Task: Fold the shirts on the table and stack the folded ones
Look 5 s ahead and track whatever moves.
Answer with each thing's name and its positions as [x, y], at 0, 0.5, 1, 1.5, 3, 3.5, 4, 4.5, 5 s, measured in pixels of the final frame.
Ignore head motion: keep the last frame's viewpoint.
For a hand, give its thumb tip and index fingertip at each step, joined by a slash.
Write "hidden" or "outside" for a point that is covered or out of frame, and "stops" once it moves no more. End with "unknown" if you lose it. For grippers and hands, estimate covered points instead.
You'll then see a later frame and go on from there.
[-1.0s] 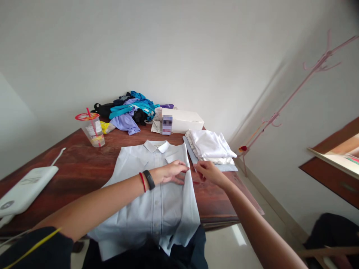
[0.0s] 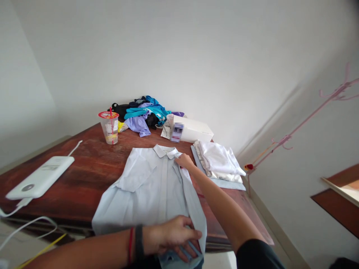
pale blue-white button-up shirt: [156, 196] [154, 198] [153, 196] [155, 192] [158, 194] [156, 191] [158, 199] [153, 202] [151, 203]
left hand: [207, 238]/[199, 235] outside/[204, 245] [197, 212]/[201, 206] [199, 198]/[192, 198] outside [196, 211]/[188, 206] [190, 187]/[185, 188] [192, 182]/[182, 190] [196, 183]/[184, 191]
right hand: [175, 161]/[177, 162] [176, 156]/[179, 158] [180, 158]/[181, 163] [180, 167]/[177, 166] [180, 166]/[177, 165] [180, 167]/[176, 166] [190, 190]/[190, 192] [190, 216]/[194, 221] [192, 211]/[193, 217]

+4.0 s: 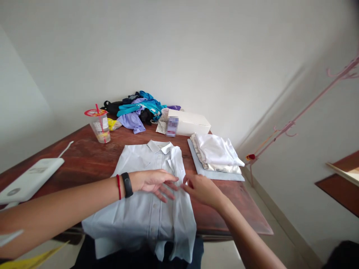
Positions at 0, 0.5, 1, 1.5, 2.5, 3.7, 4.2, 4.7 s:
pale blue-white button-up shirt: [150, 196] [145, 200] [142, 202] [142, 201] [140, 197] [142, 196] [141, 195] [142, 191]
left hand: [181, 182]/[178, 184] [185, 177]/[176, 186] [190, 178]/[179, 187] [184, 173]/[182, 180] [177, 233]/[171, 231] [168, 256]/[181, 254] [172, 256]/[184, 262] unknown
right hand: [183, 185]/[184, 187] [184, 211]/[188, 216] [186, 206]/[187, 212] [177, 207]/[180, 211] [172, 209]/[181, 215] [168, 208]/[174, 219] [157, 205]/[156, 191] [165, 172]/[166, 163]

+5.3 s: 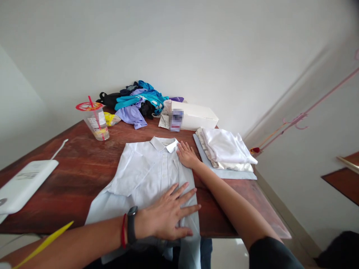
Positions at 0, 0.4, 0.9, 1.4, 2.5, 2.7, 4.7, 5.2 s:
pale blue-white button-up shirt: [153, 188] [153, 189] [153, 186] [153, 194] [147, 194] [146, 194] [165, 200] [169, 202]
left hand: [195, 236]/[203, 207] [193, 250]/[215, 226] [217, 245]/[224, 241] [153, 157]/[157, 145] [136, 150]/[128, 141] [140, 148]/[132, 132] unknown
right hand: [177, 151]/[178, 144] [177, 149]/[179, 142] [177, 149]/[179, 142] [177, 149]/[180, 142] [143, 169]/[141, 171] [145, 165]/[144, 168] [156, 143]/[158, 143] [159, 141]/[160, 142]

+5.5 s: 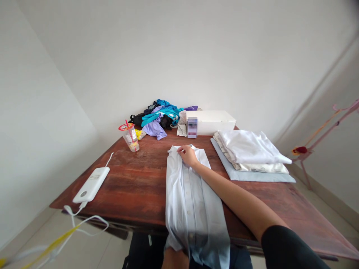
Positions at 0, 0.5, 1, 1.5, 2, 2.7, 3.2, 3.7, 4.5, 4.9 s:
pale blue-white button-up shirt: [192, 200] [193, 201] [190, 196] [180, 190] [180, 192] [178, 195] [178, 195] [178, 195] [176, 203] [180, 199]
right hand: [180, 152]/[178, 153] [182, 149]/[185, 152] [199, 158]/[202, 151] [191, 146]/[193, 140] [185, 154]/[186, 147] [230, 237]/[237, 252] [229, 233]/[230, 234] outside/[221, 265] outside/[209, 251] [223, 227]/[218, 224]

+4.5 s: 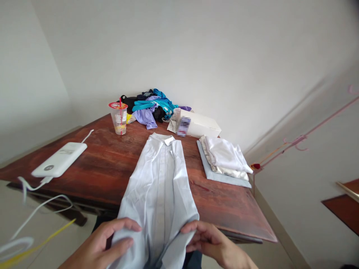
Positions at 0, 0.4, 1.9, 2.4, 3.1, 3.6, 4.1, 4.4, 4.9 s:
pale blue-white button-up shirt: [159, 191] [164, 187] [161, 172] [161, 172] [159, 174] stops
left hand: [126, 239]/[132, 227] [125, 227]/[141, 207] [151, 151]/[149, 150] [153, 143]/[153, 139] [150, 145]/[152, 143] [148, 144]/[151, 141] [154, 142]/[155, 141] [151, 144]/[147, 136] [156, 151]/[146, 149]
right hand: [193, 247]/[181, 233] [198, 213]/[194, 211] [185, 153]/[185, 155] [183, 146]/[182, 146] [183, 148]/[181, 148] [183, 148]/[180, 145] [182, 148]/[182, 144] [184, 149]/[184, 148] [175, 154]/[181, 156]

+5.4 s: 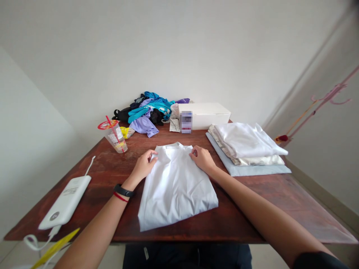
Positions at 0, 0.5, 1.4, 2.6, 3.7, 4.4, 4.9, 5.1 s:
left hand: [158, 158]/[158, 155] [152, 163]/[156, 155] [160, 156]/[155, 151] [161, 157]/[156, 159] [153, 156]/[151, 152] [156, 156]/[151, 148] [158, 157]/[156, 154] [157, 157]/[155, 150]
right hand: [191, 154]/[192, 155] [193, 153]/[192, 150] [194, 156]/[190, 150] [193, 153]/[191, 150] [196, 153]/[192, 148] [183, 162]/[180, 152] [190, 153]/[189, 149] [192, 154]/[186, 148]

